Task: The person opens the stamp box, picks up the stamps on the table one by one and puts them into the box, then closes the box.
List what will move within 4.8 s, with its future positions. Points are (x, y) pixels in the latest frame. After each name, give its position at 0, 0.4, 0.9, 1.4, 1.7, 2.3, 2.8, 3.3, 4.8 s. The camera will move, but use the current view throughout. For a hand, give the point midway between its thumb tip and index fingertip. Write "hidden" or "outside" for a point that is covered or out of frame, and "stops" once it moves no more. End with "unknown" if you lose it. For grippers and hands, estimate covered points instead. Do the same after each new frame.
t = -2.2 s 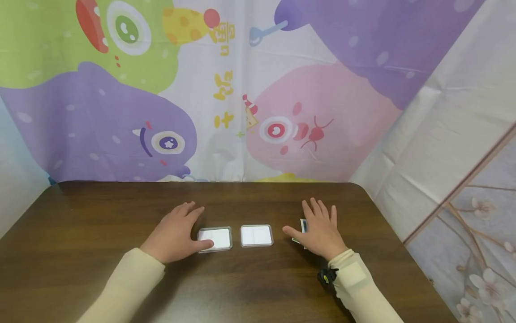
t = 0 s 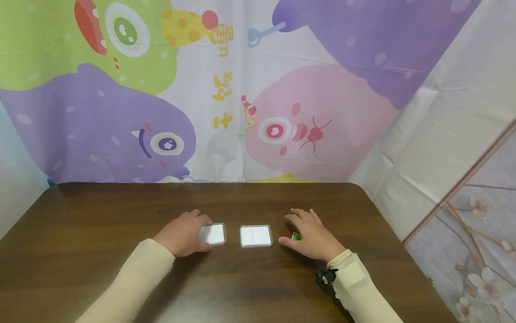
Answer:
white stamp box base: (211, 235) (209, 229) (206, 222) stops
clear plastic box lid: (211, 234) (209, 228) (206, 221) stops
white stamp box base: (256, 236) (256, 236) (256, 236) (256, 236) (256, 236) (256, 236) (256, 236) (256, 236) (245, 248)
clear plastic box lid: (256, 235) (256, 235) (256, 235) (256, 235) (256, 235) (256, 235) (256, 235) (256, 235) (245, 248)
left hand: (211, 233) (208, 228) (205, 221) (204, 214) (207, 214) (223, 226) (225, 234) (230, 239) (230, 244)
right hand: (279, 225) (279, 225) (279, 225) (280, 224) (280, 224) (280, 223) (269, 230) (258, 230) (245, 247)

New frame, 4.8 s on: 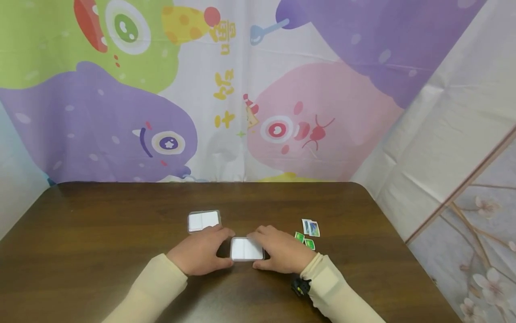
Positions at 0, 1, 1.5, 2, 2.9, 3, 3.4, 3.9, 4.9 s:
clear plastic box lid: (247, 248) (241, 252) (241, 253) (241, 253) (253, 229) (254, 227) (257, 224) (261, 219) (274, 208)
right hand: (247, 247) (246, 246) (246, 248) (246, 249) (257, 228) (258, 225) (261, 222) (266, 218) (277, 208)

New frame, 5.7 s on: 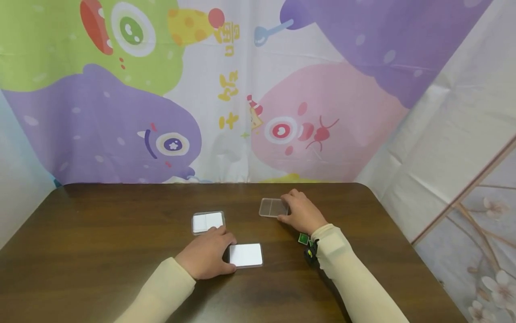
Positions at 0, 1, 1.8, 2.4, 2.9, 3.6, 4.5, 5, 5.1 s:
white stamp box base: (245, 255) (245, 256) (246, 255) (246, 255) (246, 255) (246, 254) (253, 249) (265, 232) (266, 230)
right hand: (276, 206) (274, 210) (264, 227) (256, 242) (253, 249) (254, 249) (261, 245) (271, 232) (272, 231)

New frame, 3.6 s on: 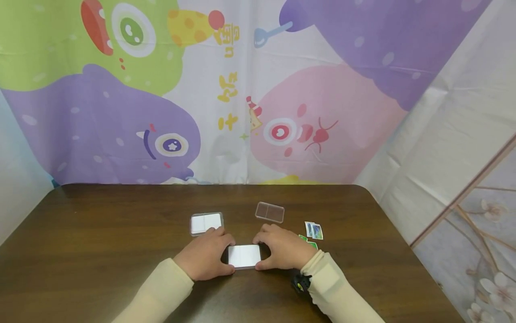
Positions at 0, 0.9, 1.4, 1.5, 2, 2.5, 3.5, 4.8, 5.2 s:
white stamp box base: (206, 223) (206, 223) (206, 223) (206, 223) (206, 223) (209, 223) (210, 223) (229, 246) (233, 248)
clear plastic box lid: (206, 222) (206, 222) (206, 222) (206, 222) (206, 222) (209, 222) (210, 222) (229, 245) (233, 247)
white stamp box base: (244, 256) (252, 251) (264, 233) stops
left hand: (232, 254) (233, 252) (233, 252) (233, 251) (226, 235) (206, 219) (207, 225) (223, 244) (227, 246)
right hand: (252, 251) (260, 246) (270, 234) (271, 232) (272, 227) (271, 221) (272, 219) (262, 246) (258, 244)

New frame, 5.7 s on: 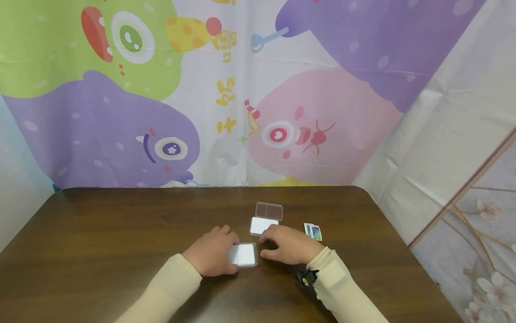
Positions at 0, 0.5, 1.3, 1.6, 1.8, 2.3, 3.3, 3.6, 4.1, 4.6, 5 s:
clear plastic box lid: (241, 254) (241, 254) (240, 254) (242, 253) (242, 253) (241, 253) (251, 225) (243, 217) (234, 217) (225, 217) (225, 217)
right hand: (259, 244) (261, 245) (248, 249) (248, 250) (248, 250) (248, 249) (252, 226) (247, 216) (238, 214) (229, 213) (230, 214)

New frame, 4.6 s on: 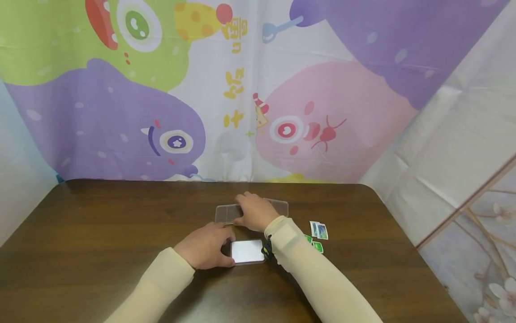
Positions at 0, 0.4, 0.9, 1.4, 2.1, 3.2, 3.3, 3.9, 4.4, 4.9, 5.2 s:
green postage stamp: (308, 239) (308, 239) (308, 239) (308, 239) (308, 239) (305, 238) (305, 238) (303, 236) (301, 232) (300, 232) (298, 237)
right hand: (234, 209) (235, 210) (235, 208) (247, 219) (272, 220) (302, 237) (302, 237) (299, 234) (296, 230) (294, 227) (294, 232)

